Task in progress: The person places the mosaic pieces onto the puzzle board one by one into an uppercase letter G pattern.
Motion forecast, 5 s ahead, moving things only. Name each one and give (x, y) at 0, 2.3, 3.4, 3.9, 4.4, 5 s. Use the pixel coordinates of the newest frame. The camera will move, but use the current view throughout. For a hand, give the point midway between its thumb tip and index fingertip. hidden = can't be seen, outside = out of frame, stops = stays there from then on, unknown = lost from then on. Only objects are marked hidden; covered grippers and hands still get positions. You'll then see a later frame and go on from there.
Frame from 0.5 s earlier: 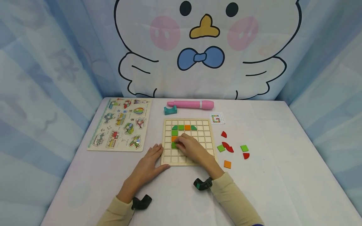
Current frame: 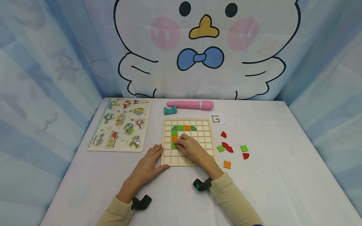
red quarter-circle tile: (223, 134) (223, 134) (224, 133) (224, 133) (222, 131) (215, 130)
right hand: (176, 145) (216, 127) (221, 131) (221, 133) (221, 130) (216, 129)

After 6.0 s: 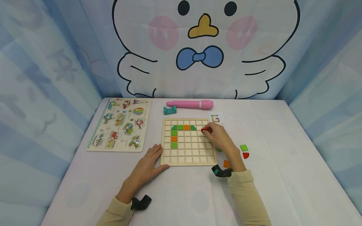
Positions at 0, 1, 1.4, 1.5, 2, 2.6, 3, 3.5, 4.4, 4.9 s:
red quarter-circle tile: (203, 130) (185, 139) (180, 143) (178, 144) (173, 149) stops
right hand: (204, 130) (187, 140) (182, 143) (180, 144) (175, 149) (175, 150) (174, 152) (175, 151) (184, 141) (196, 140)

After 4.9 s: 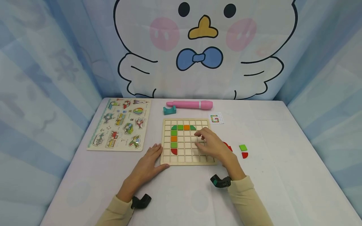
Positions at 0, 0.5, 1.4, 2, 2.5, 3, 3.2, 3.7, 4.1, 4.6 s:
green square tile: (220, 147) (220, 147) (220, 147) (219, 147) (219, 146) (213, 141) (207, 139) (200, 138) (193, 139) (189, 142)
right hand: (196, 139) (206, 140) (219, 145) (219, 148) (219, 146) (214, 143) (207, 140) (201, 138) (195, 139) (191, 143)

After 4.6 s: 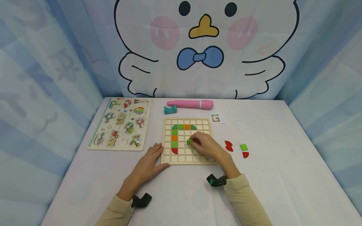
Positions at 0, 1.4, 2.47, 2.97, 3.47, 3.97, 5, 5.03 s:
green square tile: (189, 142) (181, 151) stops
right hand: (191, 142) (182, 150) (189, 145) (197, 145) (208, 149) (217, 154) (227, 163) (227, 163)

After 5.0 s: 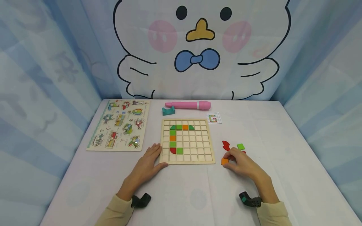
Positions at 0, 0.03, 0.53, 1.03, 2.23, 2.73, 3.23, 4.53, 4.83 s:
orange square tile: (225, 161) (225, 161) (224, 157) (216, 151) (191, 147) (188, 149) stops
right hand: (224, 162) (224, 162) (224, 159) (216, 151) (192, 147) (189, 149) (187, 149) (201, 140) (206, 139)

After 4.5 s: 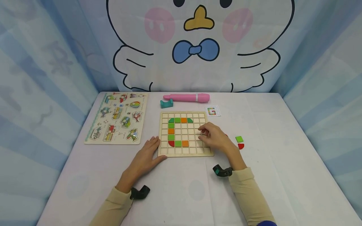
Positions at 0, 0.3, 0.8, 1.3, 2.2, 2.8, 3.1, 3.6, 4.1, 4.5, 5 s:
red quarter-circle tile: (224, 136) (224, 136) (224, 136) (224, 135) (221, 134) (217, 132) (211, 135) (202, 138) (195, 142) (192, 143) (192, 143)
right hand: (199, 133) (204, 132) (214, 132) (221, 134) (220, 135) (216, 132) (212, 132) (202, 137) (195, 140) (193, 141) (193, 143)

